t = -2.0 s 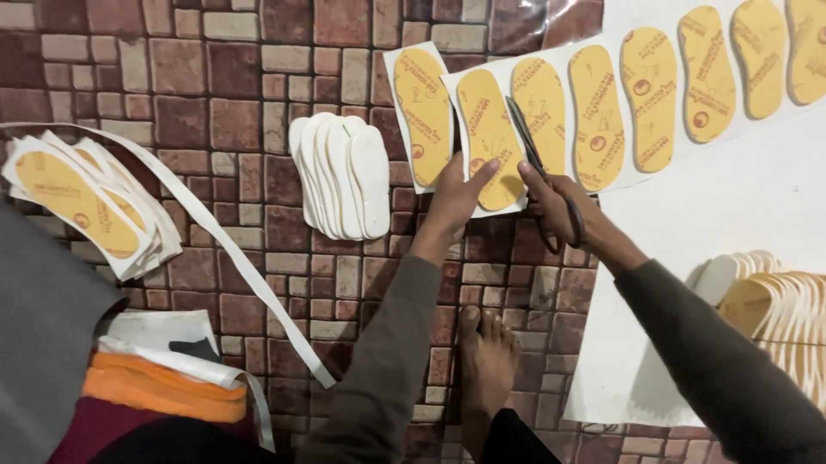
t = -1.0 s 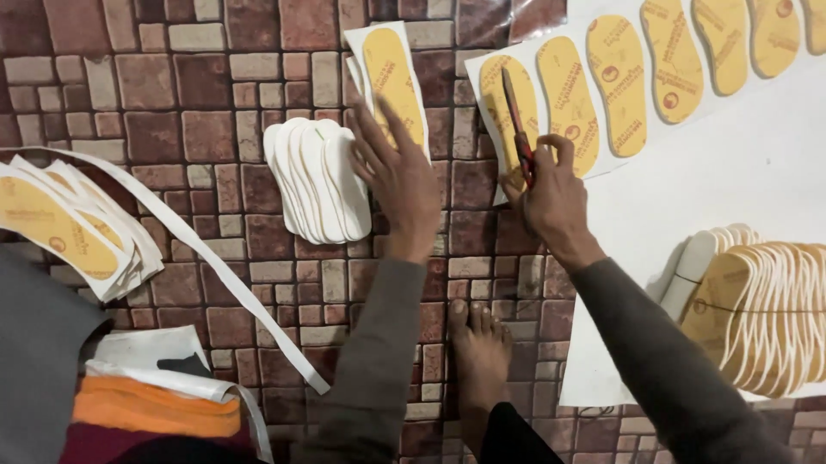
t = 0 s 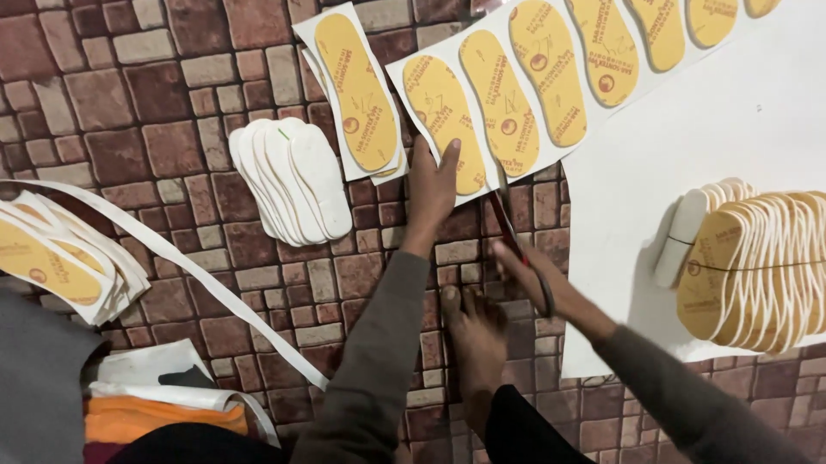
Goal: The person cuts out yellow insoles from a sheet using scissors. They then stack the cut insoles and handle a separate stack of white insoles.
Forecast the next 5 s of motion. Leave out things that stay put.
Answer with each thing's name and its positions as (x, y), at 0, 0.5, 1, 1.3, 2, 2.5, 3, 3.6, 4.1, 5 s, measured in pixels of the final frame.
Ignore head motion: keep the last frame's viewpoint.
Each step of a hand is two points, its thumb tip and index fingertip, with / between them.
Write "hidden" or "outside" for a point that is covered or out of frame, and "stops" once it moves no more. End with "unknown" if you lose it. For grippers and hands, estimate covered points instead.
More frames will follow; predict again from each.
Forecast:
red and black scissors: (511, 240) (509, 219) (500, 190) (501, 173) (498, 135) (481, 114) (493, 118) (526, 130) (498, 266) (502, 212)
white strip of yellow insoles: (596, 58) (590, 57) (589, 55) (586, 53) (579, 47) (585, 47) (608, 44) (608, 44) (555, 72) (555, 81)
yellow insole on white backing 2: (443, 124) (441, 127) (442, 130) (439, 129) (438, 133) (443, 145) (382, 115) (365, 104) stops
yellow insole on white backing 3: (499, 103) (499, 103) (499, 103) (499, 103) (499, 103) (499, 103) (499, 103) (499, 103) (438, 133) (436, 139)
left hand: (453, 144)/(437, 145) (455, 140)/(441, 144) (458, 139)/(446, 142) (456, 138)/(442, 144) (448, 142)/(443, 144) (451, 154)/(447, 148) (404, 143)/(385, 123) (492, 160)/(461, 154) (444, 136)/(428, 135) (449, 140)/(434, 142)
right hand: (490, 249)/(498, 280) (498, 220)/(511, 261) (484, 186)/(498, 229) (482, 173)/(495, 212) (478, 135)/(504, 166) (444, 110)/(482, 152) (456, 145)/(463, 130) (487, 169)/(515, 151) (478, 272)/(479, 295) (492, 202)/(494, 240)

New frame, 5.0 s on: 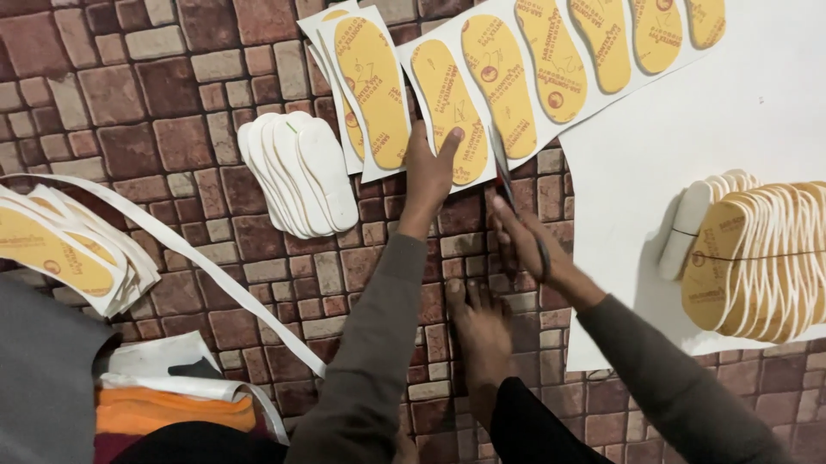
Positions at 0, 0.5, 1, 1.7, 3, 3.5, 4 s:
red and black scissors: (508, 200) (517, 183) (521, 160) (497, 131) (475, 105) (480, 113) (507, 115)
white strip of yellow insoles: (563, 67) (561, 65) (567, 59) (565, 57) (564, 60) (587, 46) (587, 46)
yellow insole on white backing 3: (449, 111) (447, 112) (447, 116) (449, 124) (447, 134) (442, 138) (351, 87)
left hand: (457, 127)/(441, 130) (457, 129)/(440, 135) (461, 132)/(443, 135) (445, 140)/(436, 143) (449, 143)/(447, 143) (446, 148)/(438, 144) (382, 120)/(326, 93)
right hand: (499, 189)/(501, 227) (492, 173)/(504, 213) (490, 162)/(518, 204) (466, 137)/(497, 183) (435, 92)/(462, 158) (456, 110)/(481, 157) (486, 159)/(519, 145)

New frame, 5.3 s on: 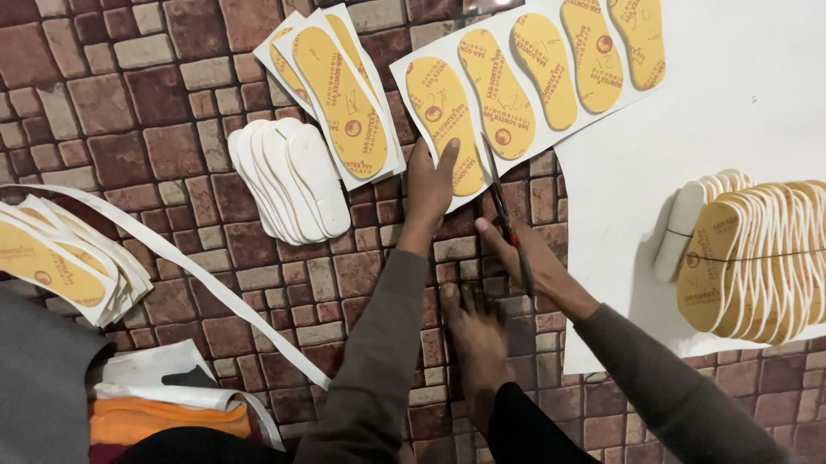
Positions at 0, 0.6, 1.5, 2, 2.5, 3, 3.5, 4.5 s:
red and black scissors: (507, 226) (501, 197) (501, 162) (500, 143) (488, 118) (478, 103) (474, 114) (501, 234)
white strip of yellow insoles: (538, 77) (534, 81) (535, 83) (532, 83) (529, 83) (530, 80) (553, 71) (514, 82)
yellow insole on white backing 4: (444, 125) (442, 133) (439, 135) (437, 138) (435, 141) (435, 143) (375, 112) (334, 84)
yellow insole on white backing 5: (497, 94) (497, 94) (497, 94) (497, 94) (497, 94) (497, 94) (497, 94) (448, 102)
left hand: (455, 135)/(449, 139) (459, 142)/(452, 143) (457, 144)/(450, 149) (451, 144)/(449, 148) (446, 148)/(447, 150) (442, 149)/(442, 152) (395, 133)/(386, 125) (451, 117)/(439, 119)
right hand: (467, 214)/(486, 244) (473, 199)/(490, 232) (476, 163)/(492, 206) (468, 135)/(497, 175) (461, 125)/(494, 159) (446, 108)/(482, 143) (455, 138)/(485, 151) (464, 238)/(472, 258)

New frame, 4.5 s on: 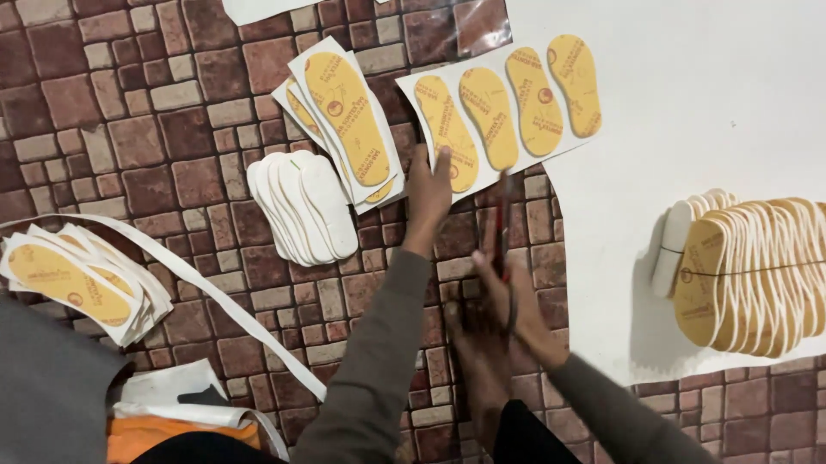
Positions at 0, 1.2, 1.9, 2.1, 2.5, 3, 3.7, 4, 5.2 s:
red and black scissors: (502, 251) (499, 211) (504, 192) (504, 188) (492, 172) (479, 159) (471, 148) (486, 157) (562, 187)
white strip of yellow insoles: (508, 113) (506, 122) (506, 126) (505, 126) (502, 128) (500, 130) (502, 129) (524, 123) (520, 123)
yellow insole on white backing 5: (447, 133) (445, 144) (445, 150) (443, 150) (442, 157) (443, 159) (442, 163) (383, 133) (339, 123)
yellow insole on white backing 6: (489, 119) (489, 119) (489, 119) (489, 119) (489, 119) (489, 119) (489, 119) (489, 119) (482, 148)
left hand: (452, 146)/(442, 148) (464, 161)/(452, 163) (466, 165)/(454, 171) (462, 164)/(451, 172) (456, 168)/(448, 171) (452, 166)/(446, 170) (454, 173)/(446, 174) (408, 152)/(374, 146) (461, 121)/(454, 91)
right hand: (468, 256)/(476, 276) (477, 197)/(483, 230) (484, 186)/(505, 219) (483, 187)/(510, 220) (465, 174)/(493, 211) (446, 158)/(479, 198) (446, 149)/(482, 185) (464, 173)/(484, 182) (530, 209)/(556, 192)

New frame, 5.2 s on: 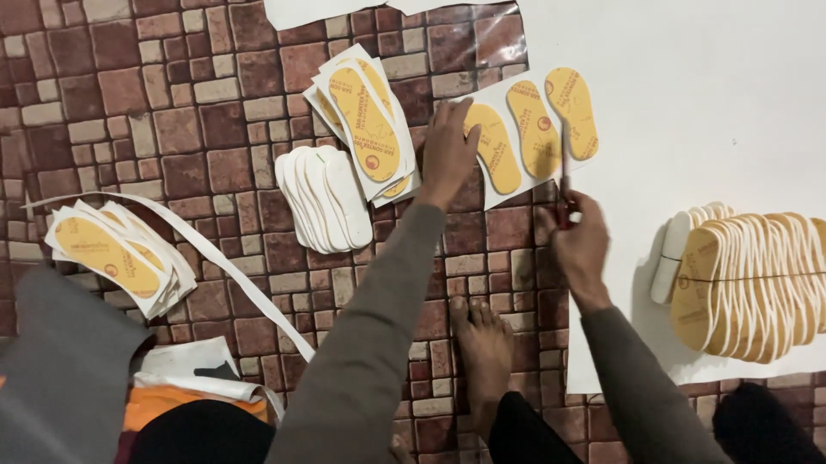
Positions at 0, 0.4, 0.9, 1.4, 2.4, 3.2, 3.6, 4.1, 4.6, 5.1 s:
red and black scissors: (565, 193) (608, 202) stops
left hand: (475, 128)/(470, 101) (476, 131)/(471, 103) (470, 118)/(481, 100) (475, 114)/(477, 100) (478, 118)/(480, 102) (476, 116)/(480, 115) (494, 141)/(485, 112) (497, 155)/(487, 125) (469, 176)/(473, 175) (487, 164)/(478, 164)
right hand: (535, 214)/(559, 199) (583, 230)/(611, 207) (494, 194)/(509, 160) (494, 194)/(507, 165) (495, 192)/(504, 166) (496, 198)/(500, 169) (494, 197)/(499, 170) (486, 219)/(490, 199) (490, 212)/(488, 203) (555, 218)/(572, 201)

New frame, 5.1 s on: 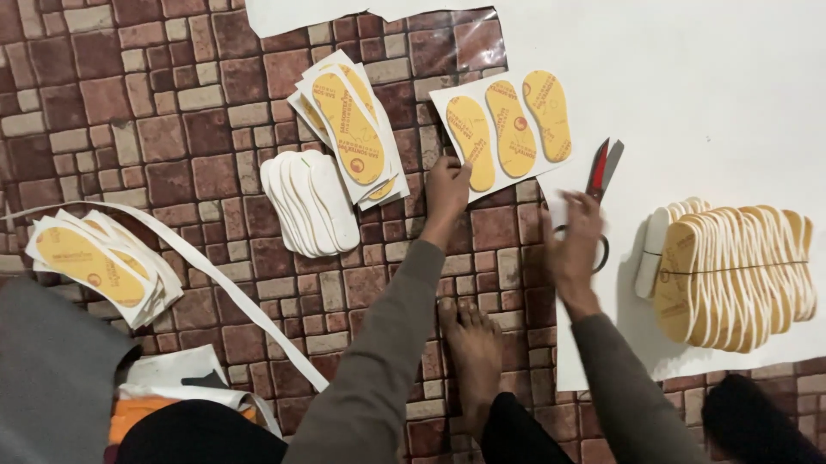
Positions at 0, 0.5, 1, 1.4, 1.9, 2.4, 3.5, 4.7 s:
red and black scissors: (595, 193) (593, 207) (515, 240) (507, 219) (511, 214) (506, 202) (509, 177) (501, 159)
white strip of yellow insoles: (508, 130) (509, 132) (506, 134) (507, 132) (509, 139) (507, 143) (509, 148) (521, 143)
yellow insole on white backing 6: (471, 143) (470, 142) (467, 147) (467, 144) (470, 151) (471, 154) (471, 158) (460, 162)
right hand: (541, 216)/(557, 198) (574, 244)/(614, 206) (491, 242)/(491, 247) (487, 209)/(491, 228) (487, 211)/(494, 237) (487, 196)/(485, 227) (501, 162)/(503, 205) (487, 150)/(503, 183)

